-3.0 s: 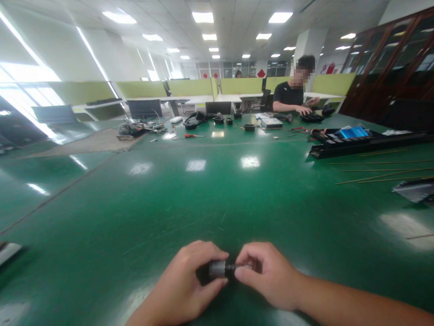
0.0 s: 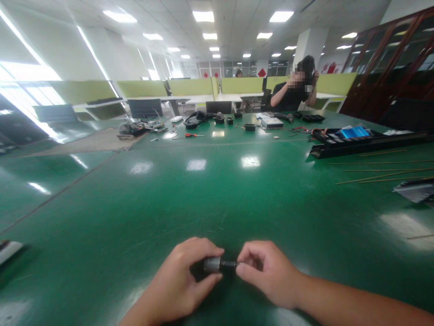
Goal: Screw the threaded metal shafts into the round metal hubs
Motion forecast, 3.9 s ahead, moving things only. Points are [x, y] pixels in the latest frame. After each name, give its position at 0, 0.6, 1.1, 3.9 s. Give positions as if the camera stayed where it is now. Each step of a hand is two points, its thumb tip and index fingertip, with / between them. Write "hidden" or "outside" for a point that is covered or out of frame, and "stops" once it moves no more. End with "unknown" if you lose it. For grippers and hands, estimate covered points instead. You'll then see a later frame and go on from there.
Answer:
left hand: [216, 273]/[224, 258] [215, 271]/[224, 257] [215, 271]/[223, 258] [222, 276]/[211, 261]
right hand: [237, 272]/[241, 275] [237, 271]/[241, 274] [236, 270]/[242, 274] [239, 252]/[254, 282]

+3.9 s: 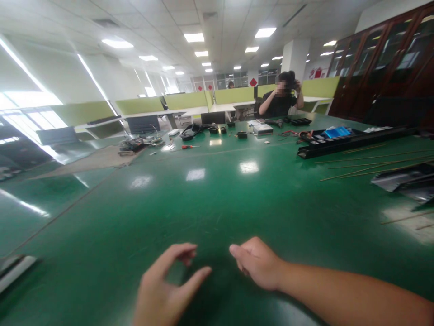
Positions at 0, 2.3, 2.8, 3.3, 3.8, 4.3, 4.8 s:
metal hub with threaded shaft: hidden hidden hidden [153, 261] [210, 247] [209, 251] [215, 249]
right hand: [229, 246]/[245, 274] [225, 253]/[238, 283] [225, 256]/[238, 284] [226, 260]/[234, 269] [237, 260]/[231, 232] [247, 247]/[232, 224] [252, 231]/[240, 219]

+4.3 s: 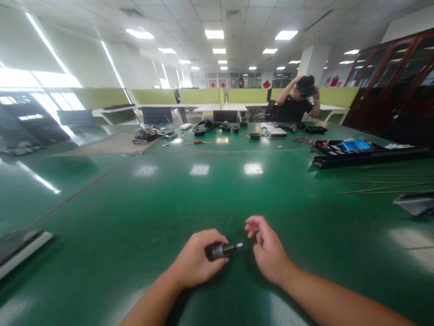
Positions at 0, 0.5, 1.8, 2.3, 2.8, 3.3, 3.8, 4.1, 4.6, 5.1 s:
metal hub with threaded shaft: [222, 250] [227, 249] [230, 250] [232, 251] [230, 249] [237, 253] [241, 265] stops
left hand: [225, 259]/[228, 250] [229, 259]/[233, 250] [233, 260]/[236, 250] [233, 264]/[237, 252] [234, 260]/[237, 250] [239, 265]/[245, 249] [244, 276]/[248, 266] stops
right hand: [259, 251]/[246, 226] [266, 235]/[255, 222] unknown

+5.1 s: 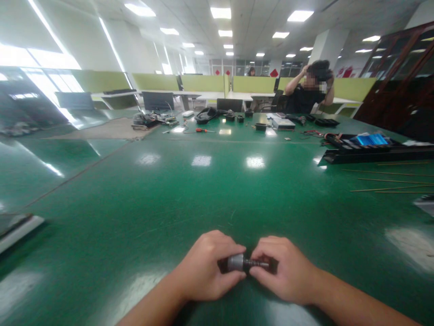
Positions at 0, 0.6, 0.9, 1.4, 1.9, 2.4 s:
metal hub with threaded shaft: [242, 263] [242, 263] [241, 262] [239, 260] [237, 257] [236, 255]
left hand: [245, 275]/[250, 262] [246, 275]/[251, 259] [245, 274]/[249, 260] [241, 271]/[246, 255] [239, 267]/[244, 250] [237, 266]/[242, 249]
right hand: [253, 271]/[256, 271] [256, 271]/[260, 270] [256, 270]/[260, 270] [258, 268]/[261, 268] [258, 265]/[261, 265] [258, 264]/[263, 265]

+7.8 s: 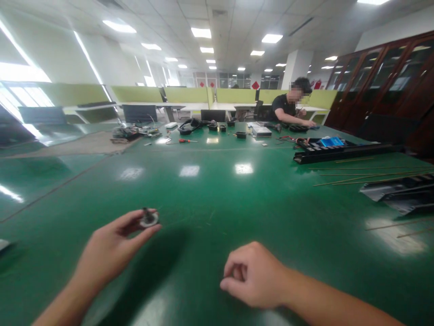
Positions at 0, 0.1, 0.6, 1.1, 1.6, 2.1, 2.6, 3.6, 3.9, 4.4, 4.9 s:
metal hub with threaded shaft: hidden [191, 229] [219, 268] [219, 270] [222, 264] [220, 265] [221, 266] [218, 263] [217, 261] [215, 260] [214, 258]
right hand: [223, 289]/[226, 286] [230, 272]/[232, 269] [234, 282]/[231, 271] [232, 280]/[225, 268] [231, 273]/[229, 269] [232, 273]/[230, 271] [232, 276]/[234, 272] [233, 272]/[238, 272] [233, 271]/[239, 271] [234, 268]/[239, 270] [235, 267]/[240, 268]

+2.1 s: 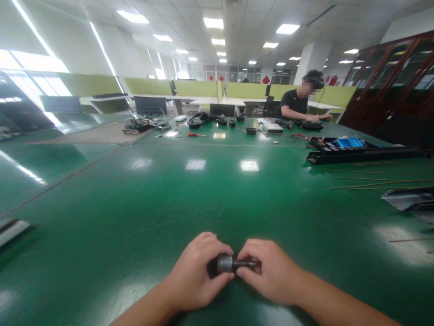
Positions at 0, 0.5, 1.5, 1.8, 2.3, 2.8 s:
metal hub with threaded shaft: [231, 264] [231, 265] [229, 262] [227, 260] [226, 258] [224, 256]
left hand: [230, 273]/[233, 261] [229, 275]/[234, 262] [226, 271]/[231, 257] [224, 269]/[230, 255] [222, 267]/[227, 253] [221, 264]/[227, 251]
right hand: [242, 273]/[241, 271] [243, 276]/[245, 273] [243, 272]/[249, 273] [244, 271]/[250, 272] stops

